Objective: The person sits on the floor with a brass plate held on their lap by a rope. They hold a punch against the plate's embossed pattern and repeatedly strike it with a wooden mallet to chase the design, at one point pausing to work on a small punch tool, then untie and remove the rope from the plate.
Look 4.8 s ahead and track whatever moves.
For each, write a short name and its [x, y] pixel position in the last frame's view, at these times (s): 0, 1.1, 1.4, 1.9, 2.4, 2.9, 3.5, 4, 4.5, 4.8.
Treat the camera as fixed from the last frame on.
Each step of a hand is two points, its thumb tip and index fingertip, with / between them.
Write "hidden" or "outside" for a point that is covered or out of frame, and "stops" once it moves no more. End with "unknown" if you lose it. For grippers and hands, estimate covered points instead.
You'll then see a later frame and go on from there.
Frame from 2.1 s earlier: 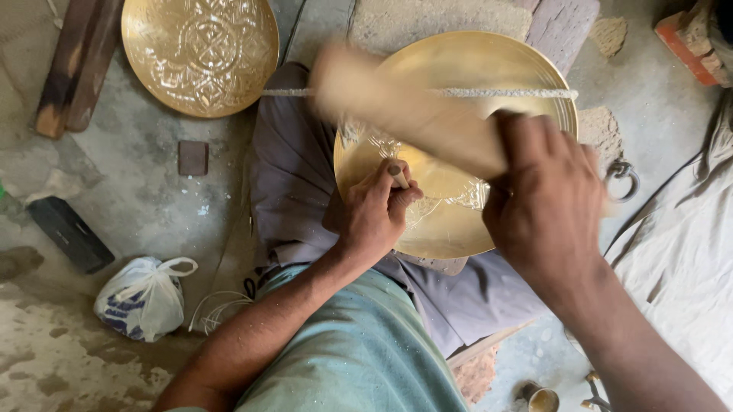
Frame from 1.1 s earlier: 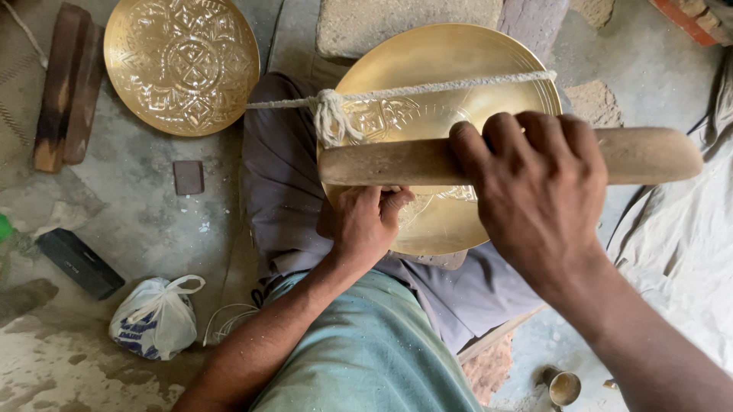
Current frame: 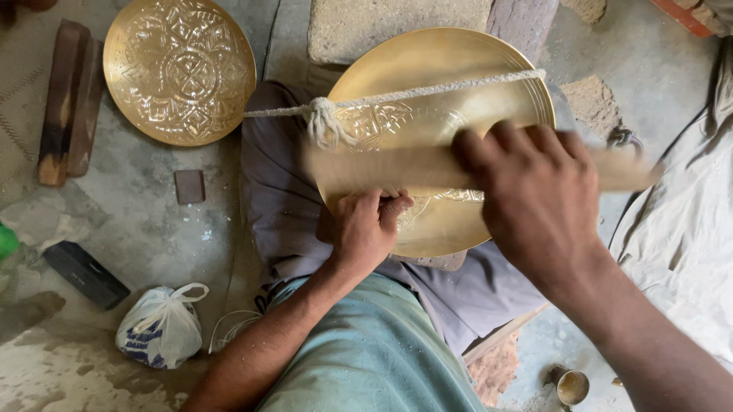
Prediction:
wooden mallet stick: [481, 168] [436, 138] [446, 153] [442, 151] [487, 163] [557, 288] [506, 299] [481, 292] [485, 289] [525, 293]
small metal punch: [392, 193] [388, 192] [388, 193] [389, 194] [361, 185] [440, 217] [434, 227] [432, 228] [426, 223] [424, 213]
left hand: [411, 199]/[397, 198] [410, 203]/[394, 195] [412, 206]/[394, 204] [410, 208]/[396, 205] [385, 199]/[370, 185] [422, 219]/[451, 208] [402, 216]/[439, 225] [403, 217]/[431, 224] [403, 217]/[429, 218] [408, 219]/[423, 209]
right hand: [494, 160]/[474, 130] [484, 175]/[477, 141] [494, 175]/[482, 139] [496, 169]/[480, 143] [506, 206]/[525, 163] [510, 290]/[528, 289] [485, 299]/[510, 291] [465, 300]/[490, 289] [478, 294]/[502, 286] [491, 285]/[520, 282]

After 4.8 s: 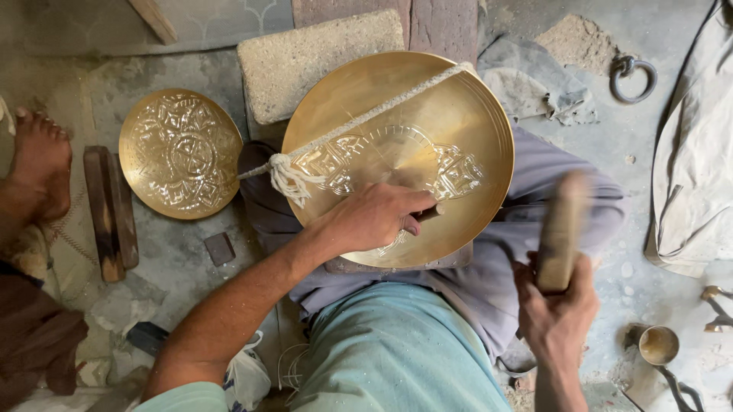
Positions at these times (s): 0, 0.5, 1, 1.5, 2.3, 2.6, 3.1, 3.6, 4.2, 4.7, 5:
wooden mallet stick: [557, 263] [553, 264] [565, 254] [569, 238] [541, 247] [551, 236] [510, 239] [478, 292] stops
small metal punch: [426, 213] [437, 223] [436, 218] [431, 214] [432, 211] [429, 211] [423, 211] [163, 234] [263, 245] [380, 257] [425, 219]
large partly engraved brass plate: [397, 159] [397, 159] [397, 159] [397, 159] [397, 159] [397, 159] [397, 159] [397, 159] [332, 180] [320, 172] [320, 172]
small dark whetstone: [219, 248] [219, 248] [219, 248] [219, 248] [219, 248] [219, 248] [219, 248] [219, 248] [219, 245] [393, 220] [457, 183]
left hand: [413, 222]/[424, 209] [411, 223]/[442, 216] [408, 222]/[435, 217] [407, 222]/[428, 216] [412, 222]/[425, 209] [412, 221]/[418, 212] [416, 221]/[420, 204] [168, 213]/[155, 210] [233, 222]/[207, 238] [426, 252]/[377, 210] [453, 215]/[424, 190]
right hand: [519, 263]/[550, 252] [526, 265]/[550, 249] [520, 267]/[545, 247] [520, 260]/[541, 243] [528, 258]/[552, 226] [533, 253]/[559, 223] [545, 257]/[546, 220] [541, 238]/[553, 221] [441, 227]/[444, 238] [499, 272]/[469, 234] [478, 192]/[484, 164]

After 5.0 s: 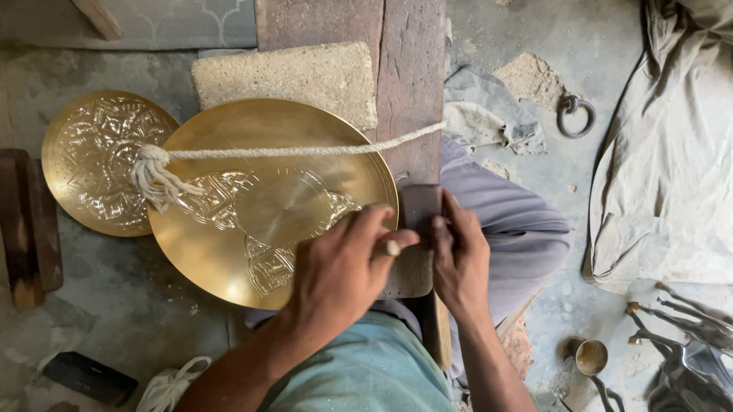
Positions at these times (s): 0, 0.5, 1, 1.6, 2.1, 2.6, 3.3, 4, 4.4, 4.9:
small metal punch: [388, 247] [345, 254] [426, 275] [463, 231] [483, 210] [431, 283] [435, 291] [444, 286] [444, 264] [448, 271]
small dark whetstone: [420, 211] [410, 206] [410, 206] [413, 220] [409, 224] [421, 235] [420, 229] [423, 234] [423, 221] [422, 226]
left hand: [416, 244]/[388, 217] [364, 270]/[344, 242] [425, 310]/[423, 305] [422, 202]/[428, 214] [431, 212]/[440, 227] [435, 211]/[439, 225] [431, 222]/[435, 233] [425, 222]/[434, 223] [426, 225]/[454, 218] [431, 217]/[449, 198]
right hand: [439, 217]/[445, 190] [466, 144]/[472, 131] [466, 290]/[431, 263] [396, 228]/[449, 217] [414, 207]/[473, 191] [433, 304]/[440, 277] [437, 313]/[440, 285] [440, 300]/[452, 286] [442, 276]/[453, 263] [447, 282]/[453, 272]

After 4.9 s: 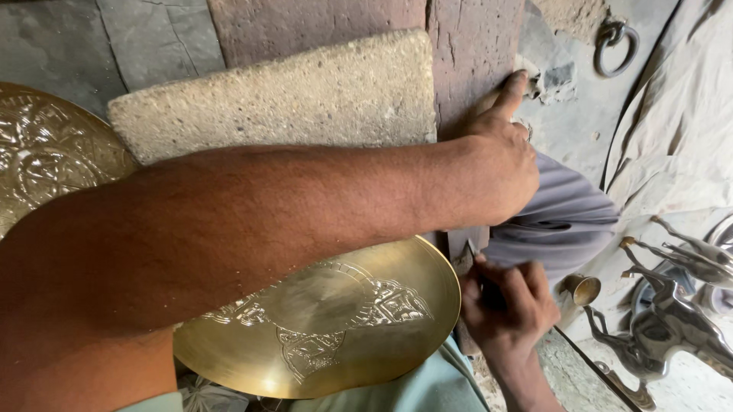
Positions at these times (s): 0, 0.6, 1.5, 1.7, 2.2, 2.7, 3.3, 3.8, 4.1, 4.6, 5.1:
small metal punch: [475, 259] [477, 272] [452, 235] [451, 257] [457, 232] [445, 254] [453, 227] [461, 259] [461, 245] [465, 248] [470, 226]
small dark whetstone: [466, 240] [467, 240] [450, 222] [451, 229] [455, 211] [453, 217] [450, 217] [458, 220] [458, 218] [461, 221] [463, 215]
left hand: [460, 207]/[478, 179] [477, 201]/[485, 176] [422, 207]/[458, 193] [425, 205]/[460, 197] [434, 194]/[473, 183] [400, 212]/[455, 183] [406, 213]/[462, 185] [409, 212]/[466, 188] [412, 209]/[468, 190] [423, 214]/[479, 191] [424, 211]/[479, 189]
right hand: [473, 270]/[482, 260] [481, 269]/[486, 260] [443, 259]/[458, 235] [446, 267]/[455, 237] [441, 246]/[458, 211] [430, 259]/[447, 221] [438, 254]/[461, 222] [450, 257]/[464, 253] [451, 253]/[466, 250] [456, 255]/[474, 252] [461, 252]/[477, 250]

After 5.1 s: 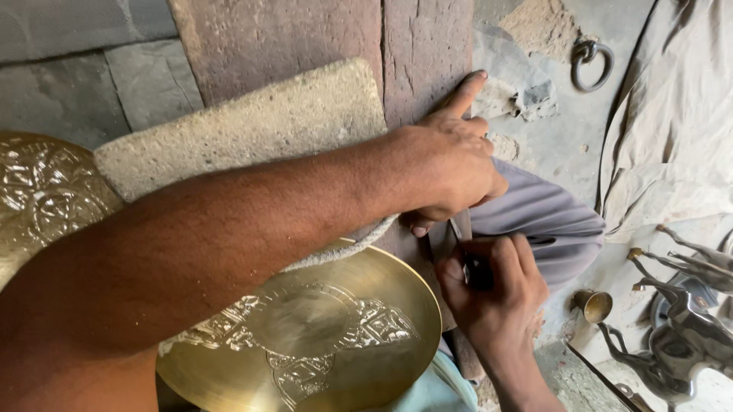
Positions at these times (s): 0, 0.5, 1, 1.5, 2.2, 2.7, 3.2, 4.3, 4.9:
small metal punch: [460, 243] [463, 277] [463, 246] [463, 264] [465, 263] [469, 284] [463, 272] [462, 257] hidden
left hand: [414, 230]/[467, 205] [422, 222]/[471, 202] [418, 230]/[465, 206] [424, 217]/[466, 203] [420, 223]/[462, 205] [412, 237]/[468, 205] [413, 233]/[468, 205] [420, 224]/[474, 193] [423, 223]/[477, 191]
right hand: [453, 269]/[469, 266] [460, 273]/[471, 271] [454, 266]/[470, 262] [457, 268]/[472, 264] [460, 269]/[476, 264] [463, 284]/[480, 281] [465, 288]/[471, 269] [467, 257]/[468, 244] [469, 237]/[469, 226]

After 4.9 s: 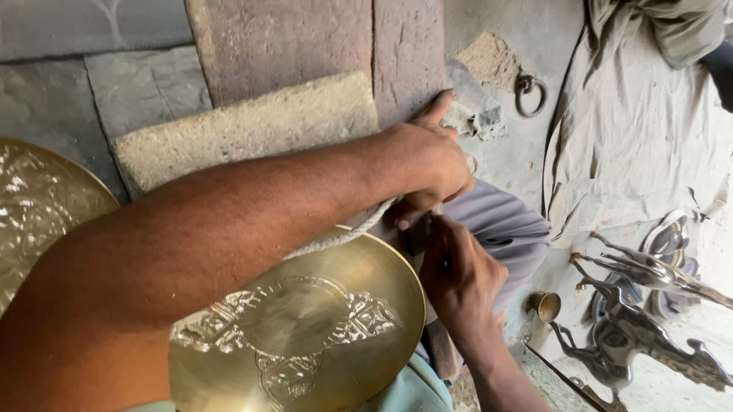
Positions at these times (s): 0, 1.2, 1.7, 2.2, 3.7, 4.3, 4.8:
small metal punch: hidden [440, 242] [447, 251] [447, 224] [443, 281] [437, 273] [436, 266]
small dark whetstone: [424, 227] [428, 228] [434, 231] [431, 228] [433, 244] stops
left hand: [397, 229]/[443, 201] [399, 225]/[448, 202] [399, 226]/[436, 196] [403, 225]/[446, 195] [389, 238]/[426, 214] [391, 239]/[426, 215] [398, 234]/[443, 206]
right hand: [438, 241]/[438, 231] [443, 248]/[444, 237] [449, 247]/[447, 240] [450, 240]/[449, 231] [443, 291]/[450, 267] [444, 284]/[448, 265] [442, 262]/[441, 248]

